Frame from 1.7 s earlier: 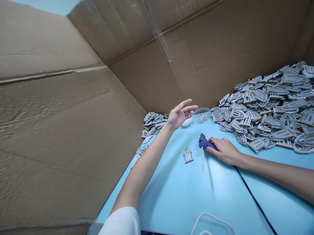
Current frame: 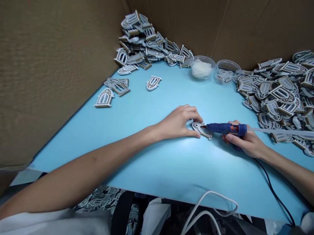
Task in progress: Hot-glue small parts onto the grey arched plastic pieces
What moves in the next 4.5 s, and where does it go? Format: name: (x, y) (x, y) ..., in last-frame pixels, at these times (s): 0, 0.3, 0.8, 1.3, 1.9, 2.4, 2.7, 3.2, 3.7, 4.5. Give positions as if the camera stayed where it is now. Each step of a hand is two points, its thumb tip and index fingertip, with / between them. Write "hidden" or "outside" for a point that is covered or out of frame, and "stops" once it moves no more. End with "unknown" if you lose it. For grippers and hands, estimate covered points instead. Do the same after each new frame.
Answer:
blue hot glue gun: (229, 129) (229, 128) (228, 128) (228, 128) (247, 120) (250, 119) (242, 125) (230, 128) stops
grey arched plastic piece: (203, 131) (203, 131) (203, 131) (204, 131) (205, 131) (202, 132) (205, 131) (209, 133) stops
left hand: (202, 137)/(203, 125) (202, 137)/(204, 126) (202, 138)/(203, 125) (201, 138)/(204, 125) (200, 136)/(207, 122) (195, 130)/(210, 125) (198, 132)/(206, 121) (202, 134)/(202, 125) stops
right hand: (224, 133)/(229, 143) (223, 133)/(229, 143) (223, 132)/(231, 141) (223, 133)/(232, 141) (243, 127)/(233, 130) (243, 123)/(234, 128) (233, 130)/(229, 134) (223, 134)/(226, 142) (223, 134)/(230, 142) (222, 135)/(232, 142)

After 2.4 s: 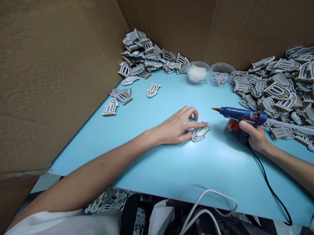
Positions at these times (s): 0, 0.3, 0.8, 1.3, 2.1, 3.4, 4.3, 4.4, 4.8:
blue hot glue gun: (243, 117) (239, 127) (224, 132) (220, 130) (219, 131) (263, 126) (254, 123) (254, 123) (255, 125)
grey arched plastic piece: (200, 133) (203, 132) (207, 134) (207, 133) (207, 134) (206, 134) (206, 134) (206, 134) (204, 137)
left hand: (193, 131)/(207, 125) (196, 133)/(203, 122) (200, 135)/(200, 126) (201, 135)/(200, 126) (201, 135)/(200, 126) (200, 127)/(201, 124) (194, 113)/(186, 119) (195, 115)/(188, 119) (200, 143)/(203, 133)
right hand: (237, 122)/(230, 127) (228, 129)/(226, 133) (220, 133)/(224, 141) (219, 134)/(228, 141) (218, 134)/(229, 141) (226, 128)/(228, 125) (228, 125)/(228, 122) (228, 126)/(227, 123) (226, 128)/(224, 123)

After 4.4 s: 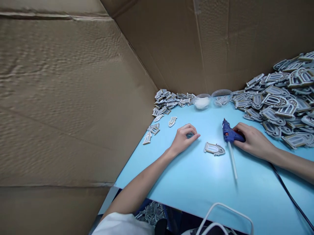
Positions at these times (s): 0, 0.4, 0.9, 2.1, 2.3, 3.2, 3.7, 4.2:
blue hot glue gun: (229, 133) (235, 134) (243, 138) (196, 144) stops
grey arched plastic piece: (214, 149) (212, 152) (278, 73) hidden hidden hidden hidden hidden
grey arched plastic piece: (172, 121) (172, 121) hidden (184, 135) (182, 137) (197, 148) (198, 152) (199, 153)
small translucent insert: hidden hidden hidden hidden hidden (201, 140) (195, 150) (196, 151)
left hand: (200, 134)/(197, 138) (208, 158)/(211, 148) (274, 67)/(260, 70) (180, 127)/(184, 126) (179, 127)/(183, 127) (193, 150)/(198, 144) (194, 154)/(196, 150) (195, 155)/(197, 149)
right hand: (234, 140)/(233, 137) (233, 141)/(230, 137) (231, 143)/(230, 137) (226, 134)/(227, 130) (211, 109)/(212, 108) (200, 142)/(201, 139) (197, 147)/(193, 153) (196, 150)/(194, 155)

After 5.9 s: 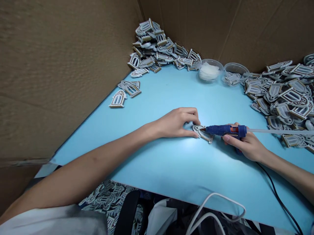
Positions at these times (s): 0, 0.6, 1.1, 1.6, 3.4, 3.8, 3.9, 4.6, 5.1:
blue hot glue gun: (228, 131) (228, 131) (228, 131) (231, 122) stops
grey arched plastic piece: (203, 134) (203, 134) (204, 134) (202, 127) hidden outside (310, 51) (218, 100) (201, 117)
left hand: (199, 136)/(200, 128) (199, 136)/(200, 128) (199, 137)/(200, 129) (197, 129)/(196, 122) (209, 101)/(207, 96) (210, 101)/(209, 96) (212, 102)/(213, 93) (222, 109)/(214, 100) (209, 104)/(198, 110)
right hand: (221, 134)/(228, 146) (222, 135)/(230, 146) (220, 136)/(229, 147) (228, 128)/(233, 123) outside outside (310, 58)/(298, 65) (226, 97)/(222, 108) (233, 132)/(236, 127)

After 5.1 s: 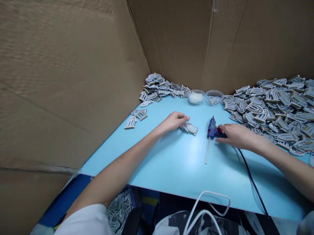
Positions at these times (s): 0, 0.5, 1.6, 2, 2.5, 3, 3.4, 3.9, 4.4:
blue hot glue gun: (213, 131) (224, 121) (215, 133) (215, 134) (215, 133) (215, 133) (215, 133) (219, 133) (212, 132)
grey arched plastic piece: (190, 128) (189, 135) (201, 137) (201, 137) (202, 137) (202, 138) (202, 138) (201, 138) (198, 127)
left hand: (193, 118)/(187, 123) (190, 131)/(193, 125) (196, 138)/(199, 135) (196, 138)/(199, 135) (197, 138)/(200, 135) (196, 138)/(200, 135) (196, 138)/(200, 135) (196, 139)/(200, 135) (192, 130)/(192, 126)
right hand: (216, 137)/(219, 133) (218, 126)/(219, 131) (211, 137)/(213, 143) (211, 137)/(213, 144) (210, 137)/(216, 144) (210, 136)/(219, 144) (210, 136)/(219, 144) (213, 135)/(213, 140) (214, 138)/(215, 131)

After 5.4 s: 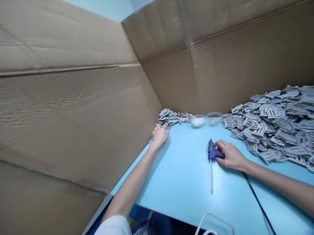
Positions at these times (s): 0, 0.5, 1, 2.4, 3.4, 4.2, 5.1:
grey arched plastic piece: hidden hidden (173, 143) (184, 159) (182, 160) (185, 157) (188, 156)
left hand: (169, 131)/(168, 128) (162, 146)/(161, 143) (176, 146)/(176, 142) (191, 164)/(196, 146) (191, 165)/(197, 144) (192, 165)/(194, 157) (196, 167)/(198, 157)
right hand: (217, 157)/(214, 149) (213, 134)/(213, 134) (196, 121)/(198, 118) (193, 154)/(190, 155) (191, 159)/(189, 159) (209, 153)/(213, 158) (205, 158)/(214, 167)

